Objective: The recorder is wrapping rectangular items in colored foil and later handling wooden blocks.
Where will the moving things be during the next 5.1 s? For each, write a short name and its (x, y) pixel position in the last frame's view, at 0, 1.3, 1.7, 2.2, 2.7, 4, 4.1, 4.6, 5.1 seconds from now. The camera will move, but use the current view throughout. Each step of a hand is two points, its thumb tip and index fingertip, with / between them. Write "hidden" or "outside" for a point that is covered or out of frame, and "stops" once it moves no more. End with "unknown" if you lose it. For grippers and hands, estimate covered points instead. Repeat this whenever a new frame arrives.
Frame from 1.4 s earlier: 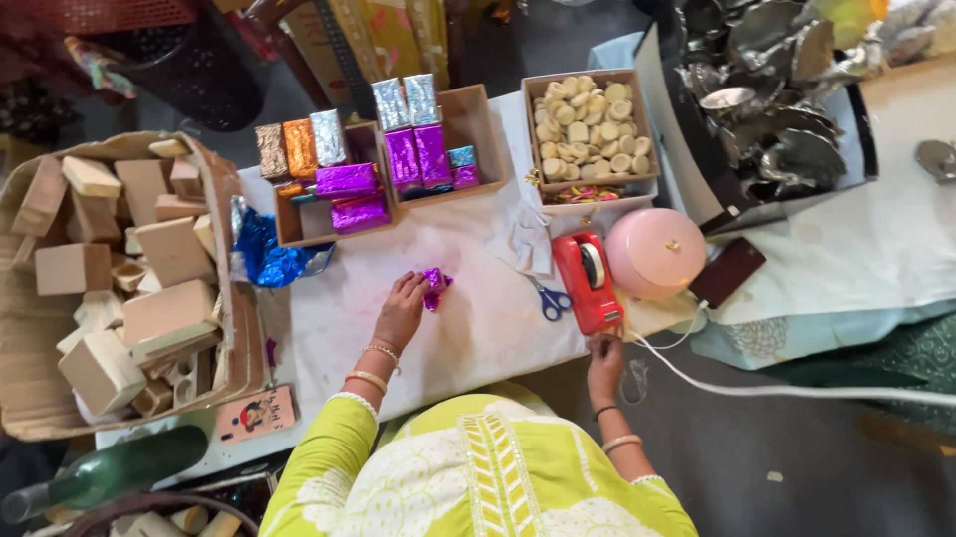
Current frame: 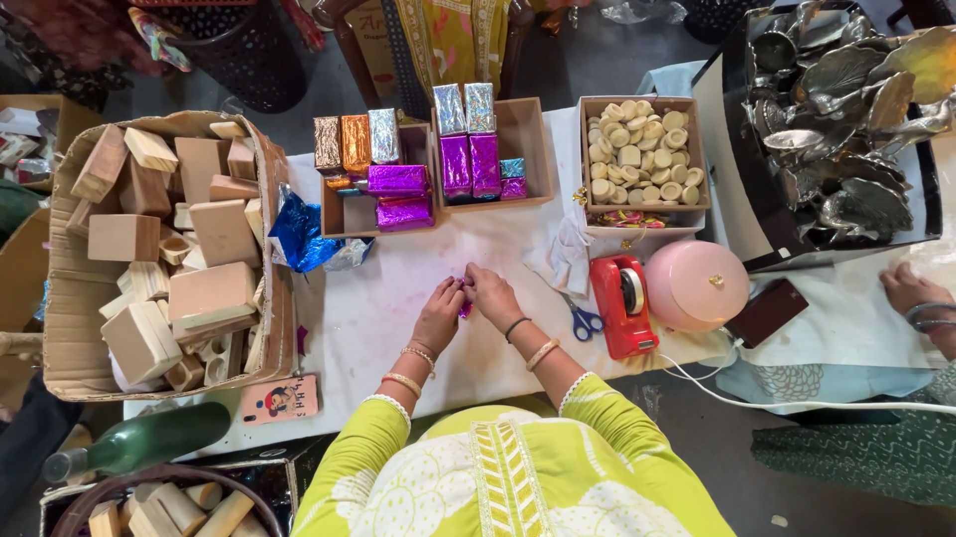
left hand: (452, 307)/(463, 291) (467, 297)/(461, 272) (470, 293)/(475, 269) (465, 309)/(458, 286) (479, 309)/(476, 283) stops
right hand: (465, 286)/(471, 278) (489, 293)/(495, 282) (491, 327)/(490, 323) (493, 299)/(496, 280) (485, 306)/(485, 280) (485, 285)/(486, 281) (487, 281)/(486, 279) (485, 297)/(485, 290) (503, 291)/(492, 283)

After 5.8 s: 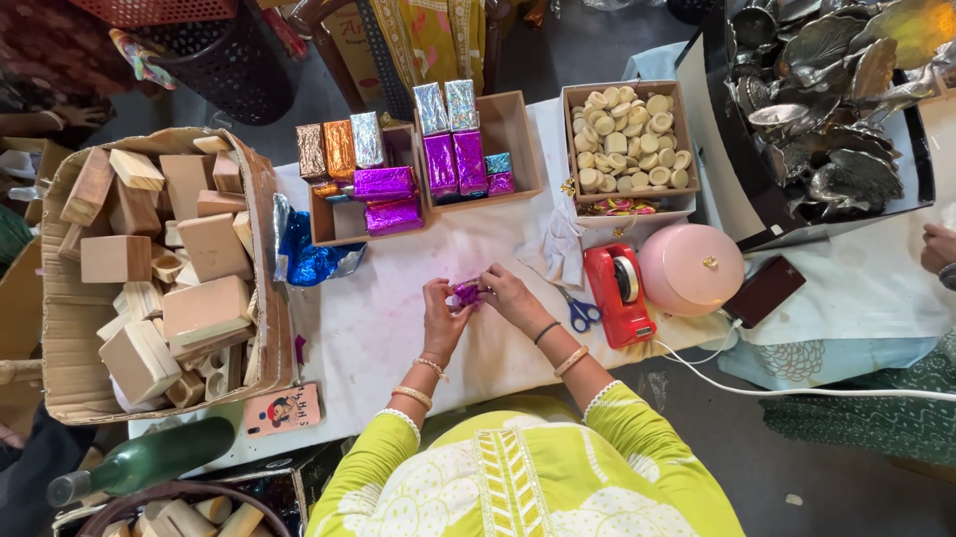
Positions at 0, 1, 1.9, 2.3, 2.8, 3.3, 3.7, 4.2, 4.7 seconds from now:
left hand: (478, 303)/(451, 290) (466, 298)/(457, 292) (465, 297)/(460, 280) (465, 297)/(453, 268) stops
right hand: (482, 295)/(484, 287) (479, 295)/(481, 286) (473, 296)/(478, 284) (475, 296)/(476, 282) (476, 295)/(477, 283) (473, 295)/(484, 273) (475, 295)/(477, 280) (469, 298)/(463, 287) (468, 304)/(458, 288)

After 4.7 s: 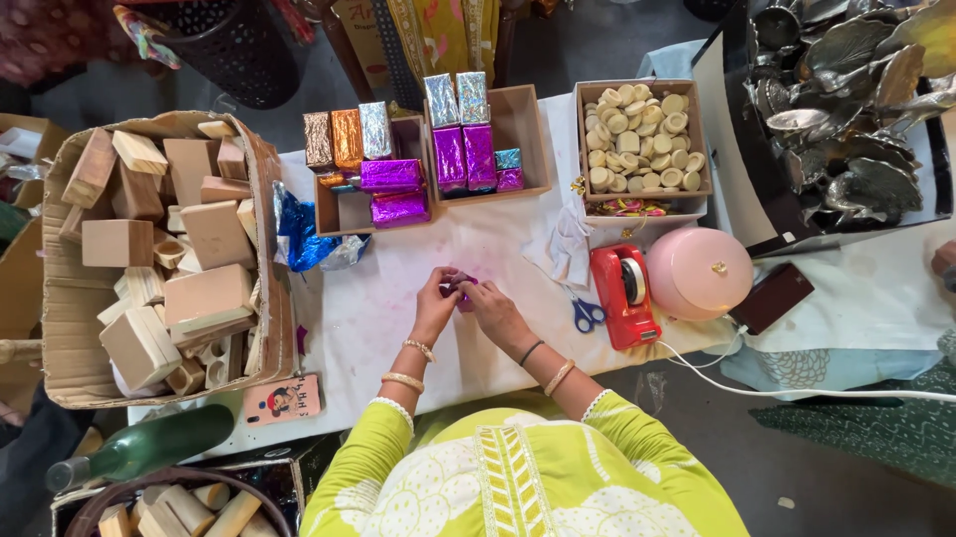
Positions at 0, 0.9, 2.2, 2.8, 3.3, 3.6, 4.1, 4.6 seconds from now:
left hand: (462, 290)/(456, 271) (462, 304)/(459, 294) (458, 320)/(468, 293) (460, 319)/(468, 294) (466, 315)/(472, 294) (459, 301)/(455, 289) (457, 289)/(455, 274) (458, 288)/(458, 282)
right hand: (472, 303)/(462, 287) (472, 303)/(464, 285) (475, 288)/(473, 271) (479, 278)/(477, 268) (475, 289)/(475, 271) (479, 285)/(471, 271) stops

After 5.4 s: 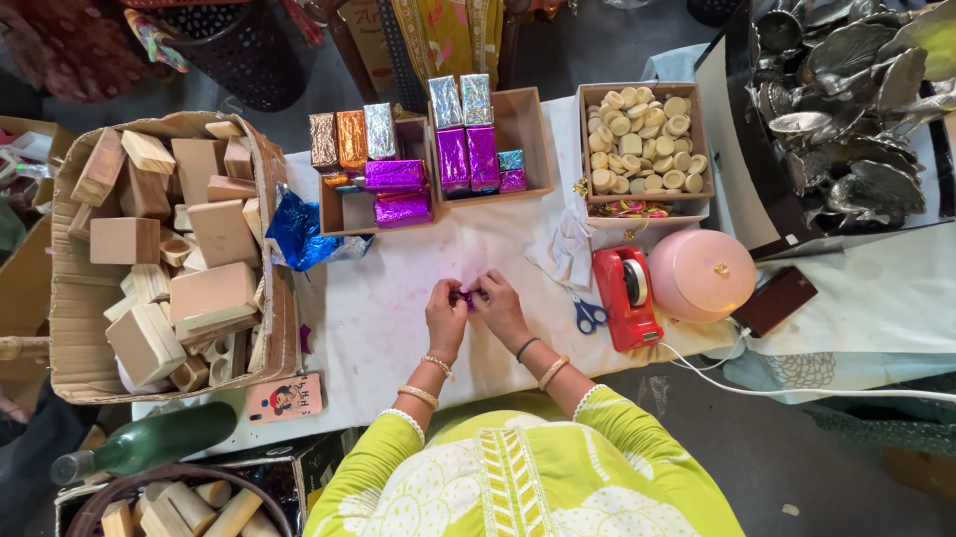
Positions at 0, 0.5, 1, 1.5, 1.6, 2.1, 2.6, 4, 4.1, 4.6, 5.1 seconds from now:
purple foil-wrapped block: (466, 298) (467, 298) (472, 299) (475, 301) (476, 299) (473, 294) (476, 298) (482, 294) (483, 295) (487, 297) (491, 297)
left hand: (459, 297)/(458, 285) (462, 298)/(461, 286) (467, 315)/(472, 293) (454, 318)/(470, 297) (455, 317)/(470, 296) (455, 313)/(470, 291) (457, 313)/(473, 292) (467, 307)/(481, 287) (467, 306)/(479, 287) (470, 313)/(482, 294) (474, 316)/(488, 298)
right hand: (473, 295)/(472, 289) (472, 313)/(470, 298) (482, 314)/(471, 301) (497, 290)/(496, 283) (496, 291)/(491, 286) (518, 301)/(516, 291) (669, 326)/(681, 314) (647, 336)/(658, 328) (646, 339)/(656, 336) (647, 344)/(651, 344) (562, 345)/(565, 342)

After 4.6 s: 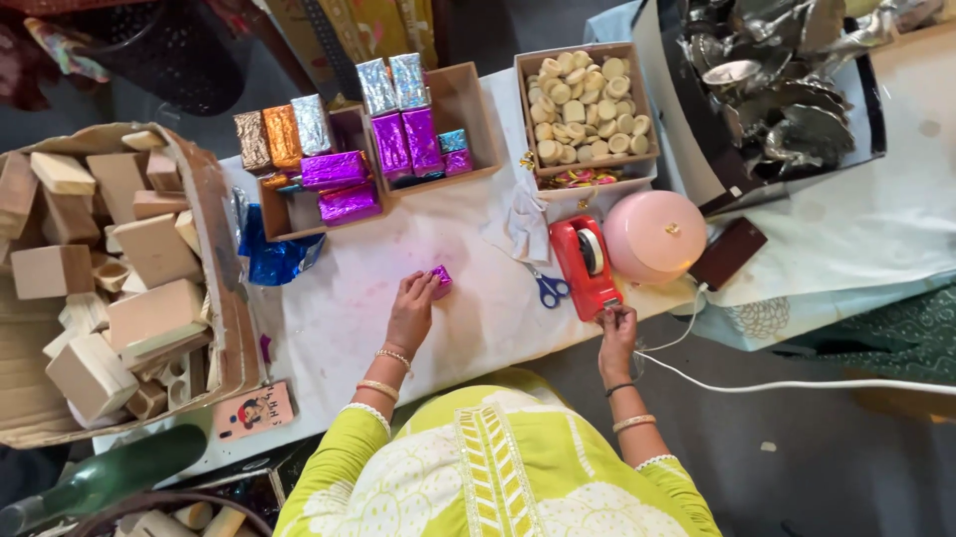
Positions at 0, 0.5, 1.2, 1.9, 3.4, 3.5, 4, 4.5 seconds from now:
right hand: (608, 308)/(612, 307) (523, 319)/(526, 316) (445, 273)/(450, 270) (449, 279)/(458, 274) (459, 275)/(462, 271) (456, 276)/(461, 272) (459, 273)/(463, 271) (466, 272)/(471, 260)

